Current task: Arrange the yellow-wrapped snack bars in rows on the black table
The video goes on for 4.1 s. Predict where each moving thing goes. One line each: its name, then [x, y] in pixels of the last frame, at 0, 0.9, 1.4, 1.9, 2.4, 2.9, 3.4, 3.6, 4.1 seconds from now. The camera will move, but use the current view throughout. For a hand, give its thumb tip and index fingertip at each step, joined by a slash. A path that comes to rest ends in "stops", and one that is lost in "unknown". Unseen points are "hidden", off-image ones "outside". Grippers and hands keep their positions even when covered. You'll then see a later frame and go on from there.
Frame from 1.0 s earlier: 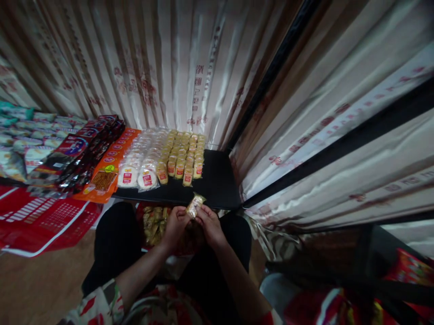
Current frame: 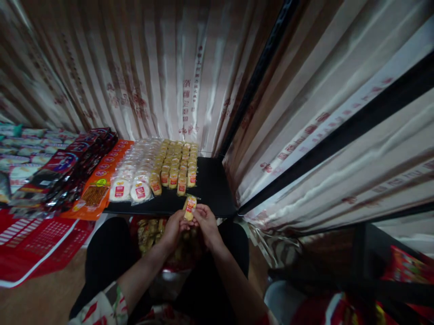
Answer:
yellow-wrapped snack bar: [190, 209] [191, 182] stops
left hand: [188, 211]/[192, 215] [183, 201]/[188, 192] [180, 203]/[185, 197] unknown
right hand: [191, 209]/[194, 208] [193, 184]/[195, 181] [194, 185]/[196, 182] [197, 184]/[197, 181] [186, 197]/[180, 190] [193, 194]/[192, 184] stops

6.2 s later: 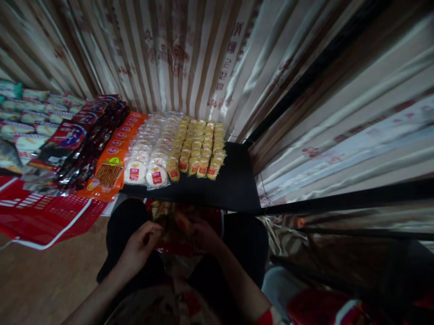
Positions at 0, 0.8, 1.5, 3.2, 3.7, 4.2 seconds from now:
yellow-wrapped snack bar: [182, 221] [209, 204] [234, 148] hidden [224, 136] [224, 136]
left hand: [161, 229]/[162, 234] [215, 215]/[203, 211] unknown
right hand: [191, 222]/[185, 220] [224, 215]/[221, 210] [245, 150]/[243, 146] unknown

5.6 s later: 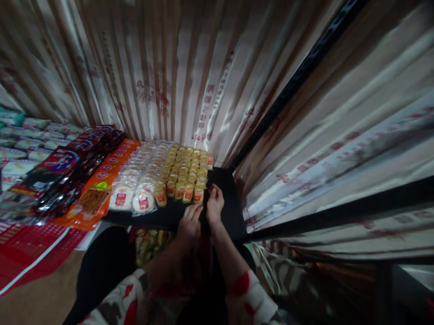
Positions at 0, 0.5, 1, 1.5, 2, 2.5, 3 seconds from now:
yellow-wrapped snack bar: hidden hidden hidden hidden [175, 249] [193, 269] [206, 257]
left hand: [196, 222]/[203, 210] [155, 251]/[162, 237] [157, 242]/[164, 235] [159, 244]/[165, 237] [169, 255]/[170, 249] [190, 287]/[184, 266] [206, 268]/[201, 257]
right hand: [215, 189]/[212, 186] [167, 248]/[162, 246] unknown

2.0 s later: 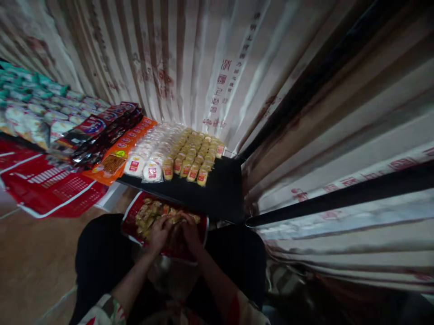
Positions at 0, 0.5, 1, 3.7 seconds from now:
yellow-wrapped snack bar: [175, 218] [185, 228] [195, 220] hidden
left hand: [169, 221]/[171, 218] [183, 246]/[180, 231] [199, 234]/[196, 225] unknown
right hand: [183, 223]/[180, 215] [193, 231]/[196, 219] [206, 231]/[204, 224] unknown

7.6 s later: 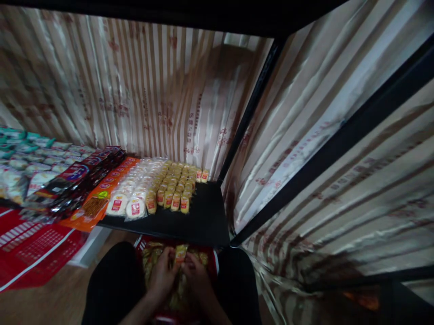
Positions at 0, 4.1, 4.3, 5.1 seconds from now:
yellow-wrapped snack bar: [180, 256] [211, 178] stops

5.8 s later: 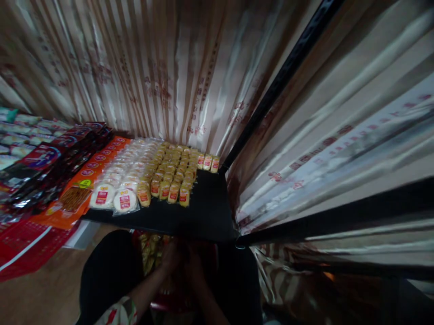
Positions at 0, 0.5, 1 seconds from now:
left hand: [179, 245]/[182, 242] [174, 252]/[173, 257] [181, 238]/[183, 236]
right hand: [185, 254]/[183, 242] [181, 268]/[176, 252] [194, 242]/[197, 231]

